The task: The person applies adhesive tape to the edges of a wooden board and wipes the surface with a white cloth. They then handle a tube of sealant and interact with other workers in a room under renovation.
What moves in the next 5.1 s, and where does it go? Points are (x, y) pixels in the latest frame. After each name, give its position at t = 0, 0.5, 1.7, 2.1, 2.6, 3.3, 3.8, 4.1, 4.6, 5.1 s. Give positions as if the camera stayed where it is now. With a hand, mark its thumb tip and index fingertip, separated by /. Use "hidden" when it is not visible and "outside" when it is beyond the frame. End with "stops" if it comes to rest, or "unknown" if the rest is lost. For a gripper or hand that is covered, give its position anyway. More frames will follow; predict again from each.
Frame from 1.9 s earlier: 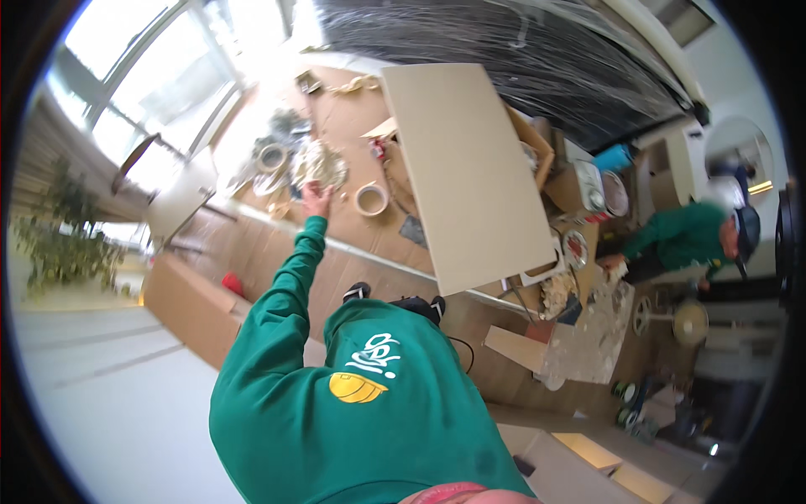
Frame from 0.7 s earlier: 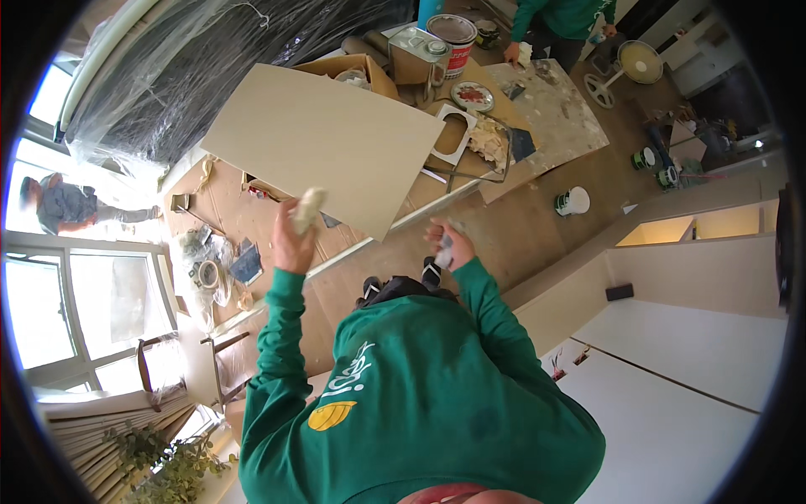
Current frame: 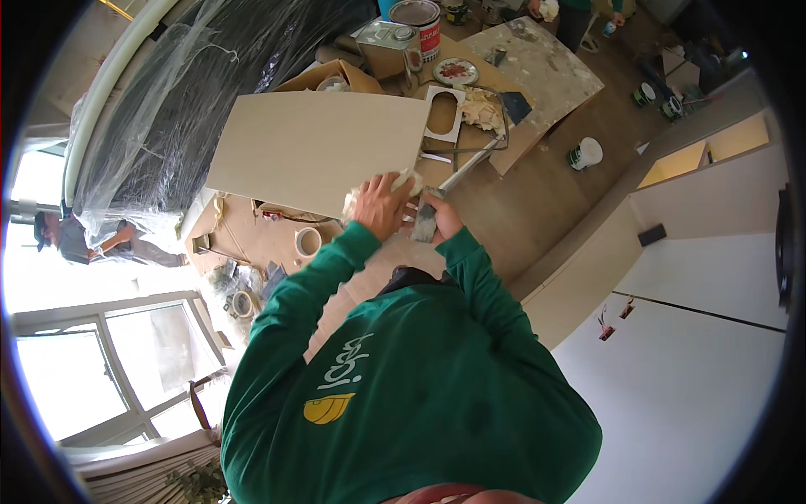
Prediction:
crumpled white cloth: (383, 194) (390, 134) (272, 275) stops
small gray sandpaper piece: (424, 220) (420, 224) (454, 239) (421, 203) (417, 204) (419, 200) (419, 210) (413, 227) (418, 198) (473, 174)
left hand: (404, 201)/(412, 181) (412, 129)/(416, 116) (307, 250)/(307, 244) (377, 212)/(386, 216) (376, 213)/(387, 219) (377, 213)/(388, 219) (375, 215)/(388, 219) (376, 214)/(387, 219) (376, 217)/(387, 224) (370, 230)/(379, 236)
right hand: (425, 189)/(405, 186) (419, 196)/(401, 192) (460, 207)/(442, 215) (410, 202)/(415, 201) (403, 207)/(414, 204) (407, 213)/(414, 210) (412, 212)/(411, 214) (398, 234)/(397, 231) (409, 200)/(410, 201) (455, 75)/(465, 81)

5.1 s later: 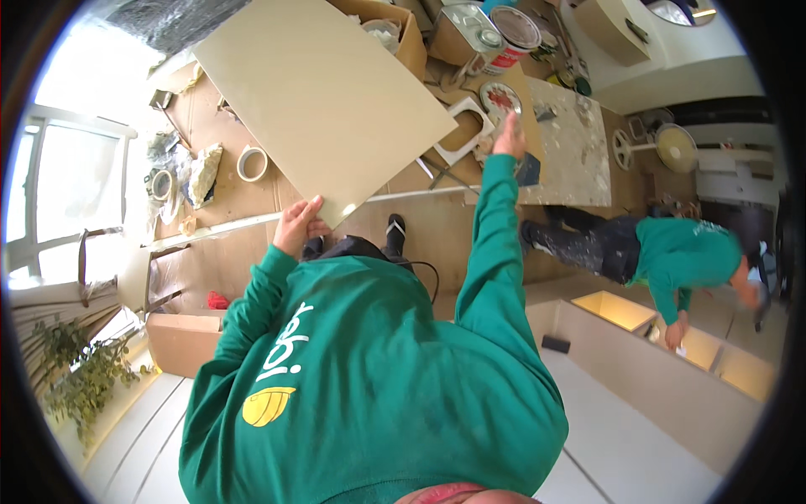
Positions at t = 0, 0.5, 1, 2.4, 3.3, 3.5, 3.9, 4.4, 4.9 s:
small gray sandpaper piece: (447, 208) (491, 216) (509, 226) (457, 137) (457, 125) (456, 128) (454, 127) (409, 156) (355, 200)
left hand: (318, 201)/(322, 209) (398, 231)/(375, 182) (451, 173)/(448, 124) (328, 183)/(332, 179) (322, 187)/(329, 185) (320, 188)/(327, 186) (322, 187)/(328, 186) (328, 184)/(334, 184) (328, 182)/(333, 183)
right hand: (506, 113)/(508, 122) (502, 199)/(491, 204) (522, 209)/(511, 214) (456, 153)/(458, 129) (455, 147)/(451, 124) (458, 142)/(456, 119) (451, 151)/(446, 125) (409, 183)/(394, 159) (378, 206)/(364, 184)

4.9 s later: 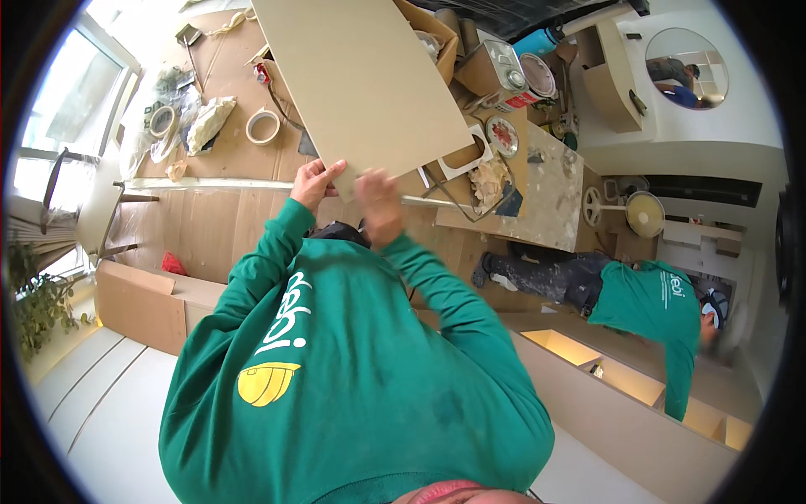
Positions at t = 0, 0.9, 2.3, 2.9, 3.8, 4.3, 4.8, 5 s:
small gray sandpaper piece: (361, 185) (359, 189) (387, 173) (390, 173) (430, 156) (329, 198) (398, 164) (349, 190)
right hand: (380, 197)/(375, 172) (380, 202)/(368, 179) (402, 186)/(396, 162) (393, 192)/(385, 170) (423, 176)/(422, 151) (357, 215)/(345, 193) (402, 185)/(397, 161) (374, 201)/(362, 181)

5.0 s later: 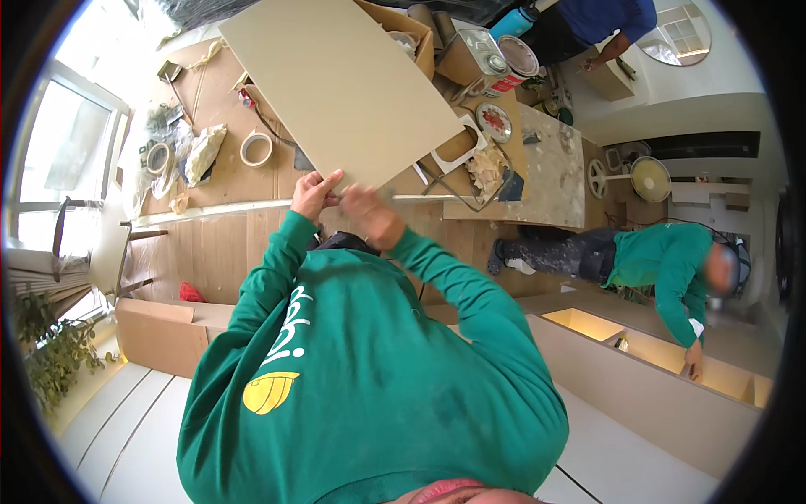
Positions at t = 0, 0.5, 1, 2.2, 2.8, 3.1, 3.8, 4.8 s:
small gray sandpaper piece: (349, 198) (509, 162) (490, 251) (504, 213) (487, 227) (464, 225) (350, 187) (360, 174)
left hand: (339, 171)/(339, 177) (335, 179)/(326, 174) (425, 187)/(434, 139) (350, 239)/(334, 207) (347, 202)/(348, 205) (325, 213)/(336, 211) (343, 168)/(351, 172) (333, 148)/(348, 149)
right hand: (376, 206)/(361, 188) (499, 163)/(510, 146) (488, 254)/(495, 246) (505, 217)/(508, 210) (494, 223)/(491, 220) (473, 218)/(469, 215) (347, 189)/(359, 192) (361, 175)/(369, 183)

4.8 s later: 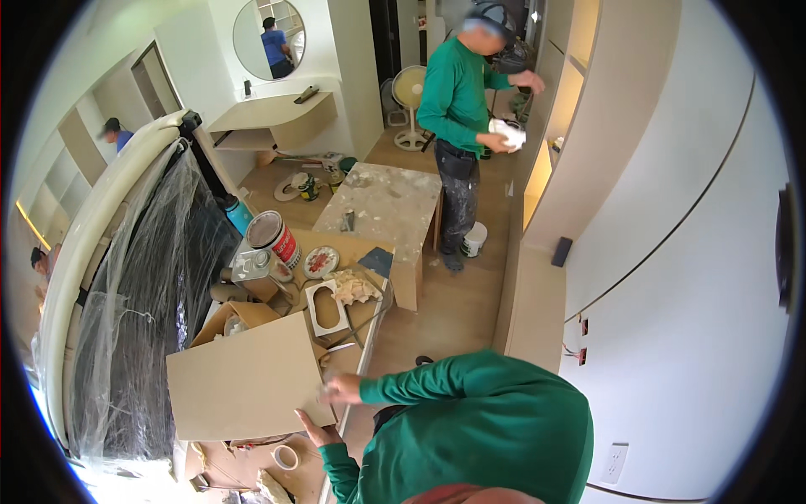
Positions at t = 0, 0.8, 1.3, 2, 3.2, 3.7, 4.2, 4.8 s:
small gray sandpaper piece: (324, 398) (324, 401) (350, 424) (387, 401) (333, 387) (335, 395) (343, 402) (328, 382)
left hand: (295, 411)/(303, 398) (297, 410)/(306, 398) (297, 407)/(305, 393) (389, 410)/(395, 413) (307, 412)/(317, 404) stops
right hand: (322, 400)/(336, 391) (328, 418)/(341, 405) (344, 430)/(353, 418) (383, 406)/(377, 386) (352, 394)/(329, 396) (351, 395)/(328, 398) (357, 393)/(332, 404) (348, 384)/(324, 392)

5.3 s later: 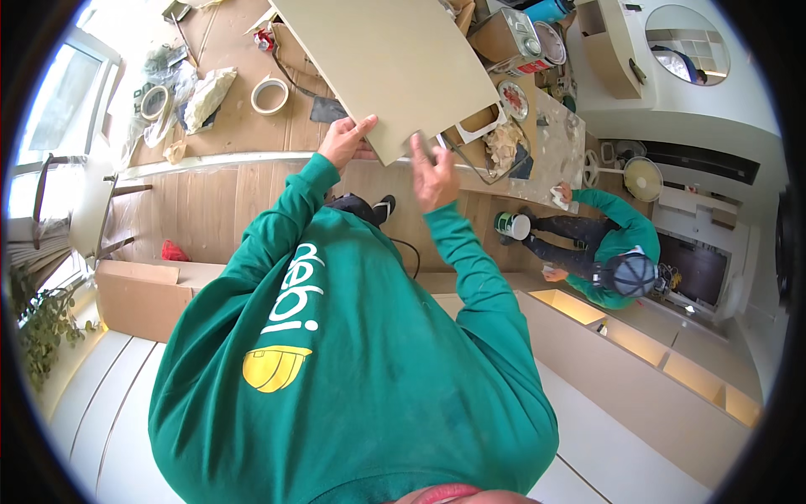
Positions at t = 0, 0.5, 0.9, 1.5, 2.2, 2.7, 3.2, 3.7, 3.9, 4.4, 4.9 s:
small gray sandpaper piece: (418, 144) (479, 130) (414, 158) (399, 169) (398, 166) (398, 168) (414, 154) (390, 176) (395, 167) (398, 162) (415, 149)
right hand: (413, 171)/(402, 146) (469, 146)/(477, 121) (407, 175)/(407, 148) (404, 177)/(398, 152) (399, 179)/(393, 156) (411, 169)/(404, 147) (411, 172)/(403, 148) (400, 182)/(390, 157) (404, 176)/(395, 152) (408, 172)/(397, 147) (410, 172)/(402, 144)

